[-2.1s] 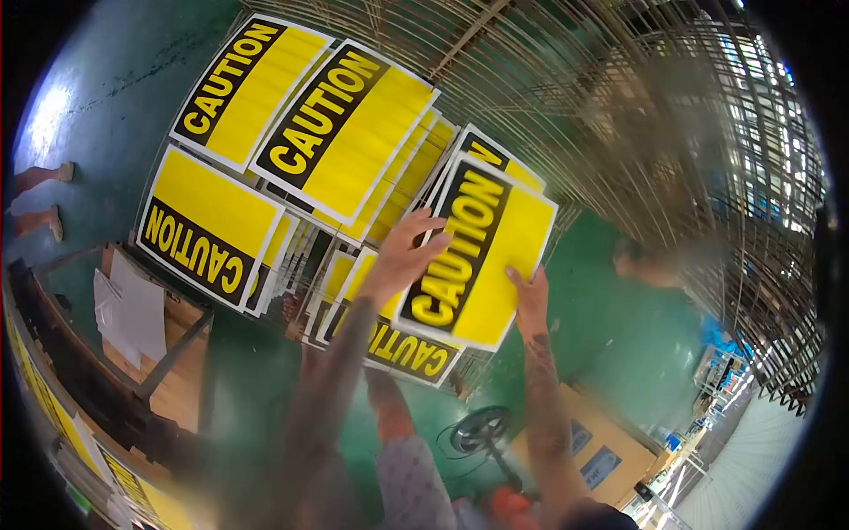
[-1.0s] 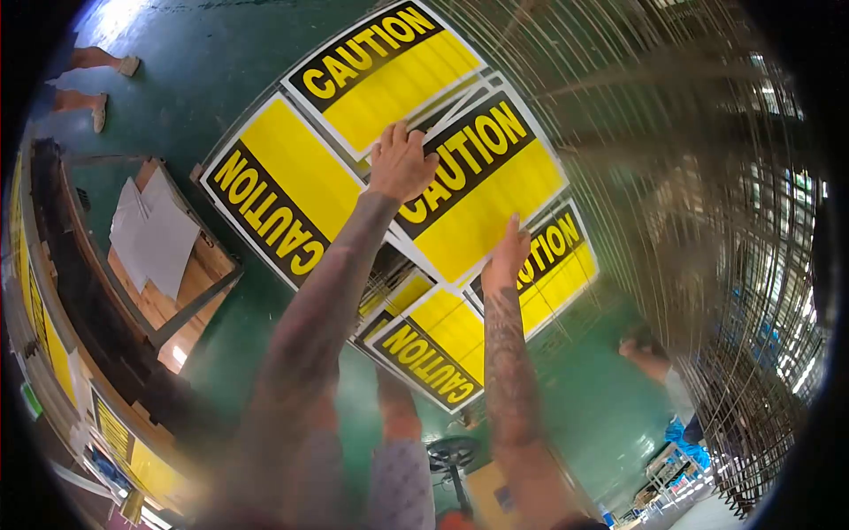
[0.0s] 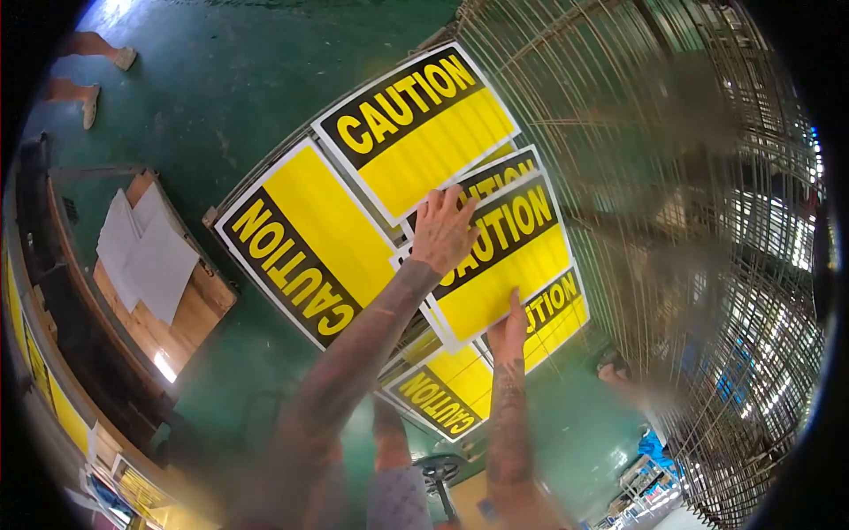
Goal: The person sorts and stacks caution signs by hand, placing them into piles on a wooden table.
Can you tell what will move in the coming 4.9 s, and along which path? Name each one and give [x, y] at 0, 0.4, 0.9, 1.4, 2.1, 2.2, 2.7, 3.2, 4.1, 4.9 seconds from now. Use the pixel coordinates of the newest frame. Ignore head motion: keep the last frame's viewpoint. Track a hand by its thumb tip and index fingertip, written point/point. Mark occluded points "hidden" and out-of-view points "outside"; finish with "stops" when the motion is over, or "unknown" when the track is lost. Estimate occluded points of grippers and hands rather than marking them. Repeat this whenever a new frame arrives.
stack of yellow caution signs: [497, 254] [499, 253] [508, 256] [509, 266] [421, 147] [422, 146] [422, 144] [405, 191] [301, 267] [303, 287]
left hand: [476, 232]/[474, 202] [481, 224]/[478, 196] [491, 213]/[487, 194] [502, 225]/[501, 210] [380, 110]/[377, 83] [379, 114]/[378, 88] [389, 115]/[382, 87] [348, 249]/[325, 208] [307, 331]/[297, 318] [304, 342]/[304, 319]
right hand: [516, 288]/[507, 278] [517, 284]/[504, 275] [523, 288]/[509, 279] [524, 303]/[516, 292] [452, 179]/[471, 179] [453, 176]/[468, 180] [465, 181]/[459, 173] [462, 228]/[459, 207] [346, 259]/[370, 227] [348, 276]/[369, 256]

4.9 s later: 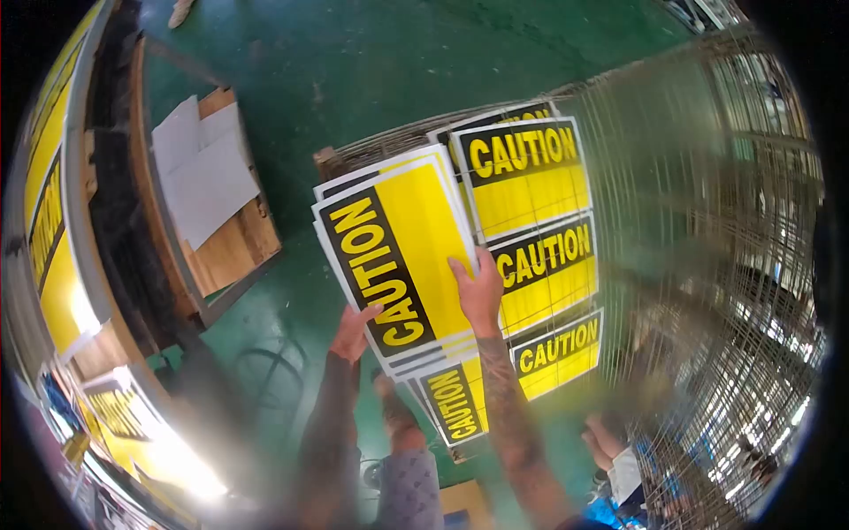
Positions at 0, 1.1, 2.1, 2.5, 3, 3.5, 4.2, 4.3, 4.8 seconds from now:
stack of yellow caution signs: [401, 254] outside hidden [118, 474] [135, 456] [148, 463] stops
wire drying rack shelf: hidden hidden hidden hidden outside [459, 400] hidden hidden hidden
left hand: [381, 306]/[382, 286] outside outside/[124, 520] [111, 467]/[90, 443] [130, 441]/[106, 425] [126, 480]/[117, 466] outside outside [440, 459]/[436, 444]
right hand: [451, 258]/[472, 248] outside unknown

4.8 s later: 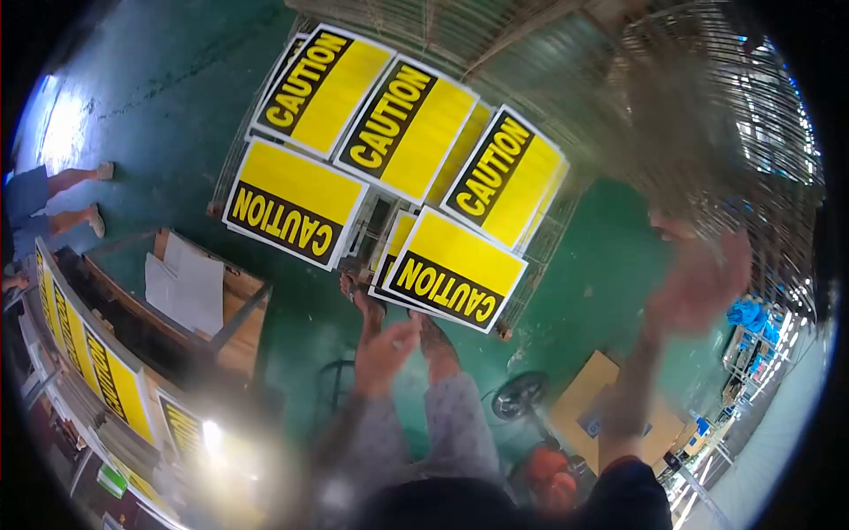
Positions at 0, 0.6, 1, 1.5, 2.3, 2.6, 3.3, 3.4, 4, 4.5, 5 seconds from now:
stack of yellow caution signs: [455, 269] [456, 277] [515, 189] [499, 198] [387, 140] [348, 100] [338, 186] [328, 211] [319, 201] [275, 345] [293, 464]
left hand: [416, 342]/[413, 331] [421, 280]/[418, 273] [482, 179]/[473, 164] [462, 184]/[450, 161] [319, 118]/[314, 105] [286, 86]/[286, 74] [278, 230]/[263, 225] [285, 246]/[272, 246] [276, 275]/[252, 276] outside/[264, 523] outside
right hand: [690, 251]/[693, 236] [496, 268]/[497, 241] [533, 199]/[541, 211] [527, 202]/[530, 208] [404, 140]/[410, 140] [350, 97]/[358, 96] [322, 161]/[338, 143] [306, 179]/[316, 155] [309, 193]/[316, 174] [265, 421]/[244, 395] [234, 484]/[224, 472]

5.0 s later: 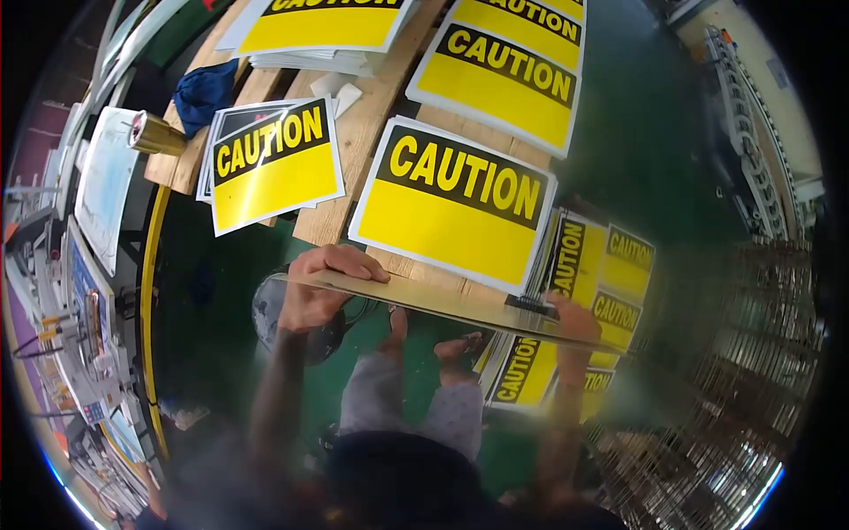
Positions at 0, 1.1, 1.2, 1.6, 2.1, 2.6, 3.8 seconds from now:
stack of yellow caution signs: [444, 305] [454, 211] stops
stack of yellow caution signs: [524, 371] [524, 371] [524, 371] [524, 371] [524, 371] [524, 371] [565, 398]
left hand: [359, 290]/[359, 274] [407, 179]/[370, 142] [407, 178]/[373, 142] [388, 186]/[371, 144] [488, 352]/[484, 356] [537, 335]/[536, 329] [594, 379]/[591, 372]
right hand: [577, 309]/[579, 297] [518, 224]/[557, 212] [515, 223]/[557, 213] [527, 238]/[572, 223] [507, 353]/[516, 361] [660, 444]/[671, 446] [572, 411]/[571, 414]

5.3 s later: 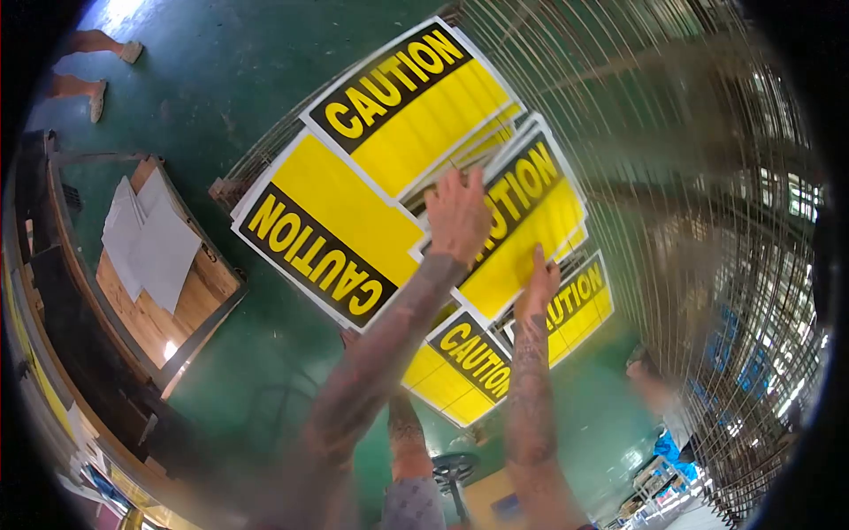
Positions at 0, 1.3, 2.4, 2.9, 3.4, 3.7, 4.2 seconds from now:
stack of yellow caution signs: [511, 225] [341, 234] [384, 415] outside outside outside [154, 500]
left hand: [487, 207]/[473, 166] [317, 293]/[288, 285] outside outside outside outside outside/[137, 524]
right hand: [539, 249]/[538, 254] [380, 213]/[390, 189] [425, 433]/[425, 396] outside outside outside outside

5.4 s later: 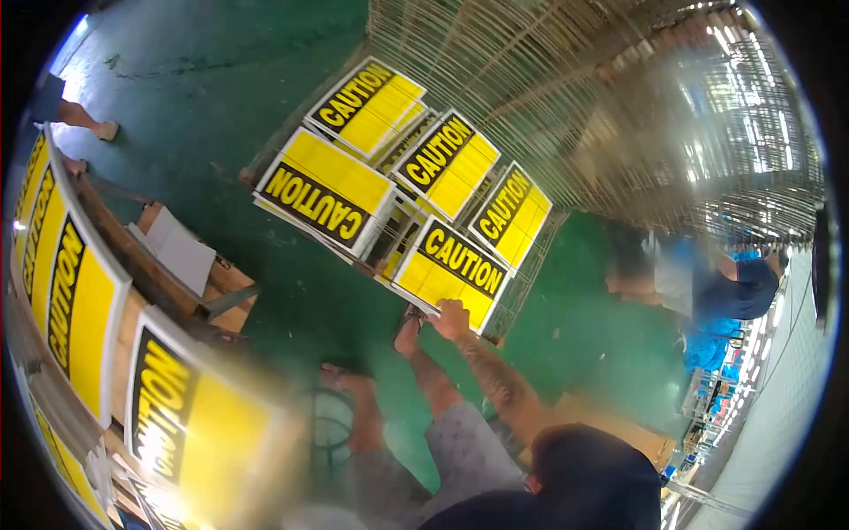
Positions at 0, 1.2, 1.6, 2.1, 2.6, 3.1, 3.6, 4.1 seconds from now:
stack of yellow caution signs: [451, 274] [504, 243] [503, 215] [459, 191] [447, 174] [446, 174] [441, 155] [377, 124]

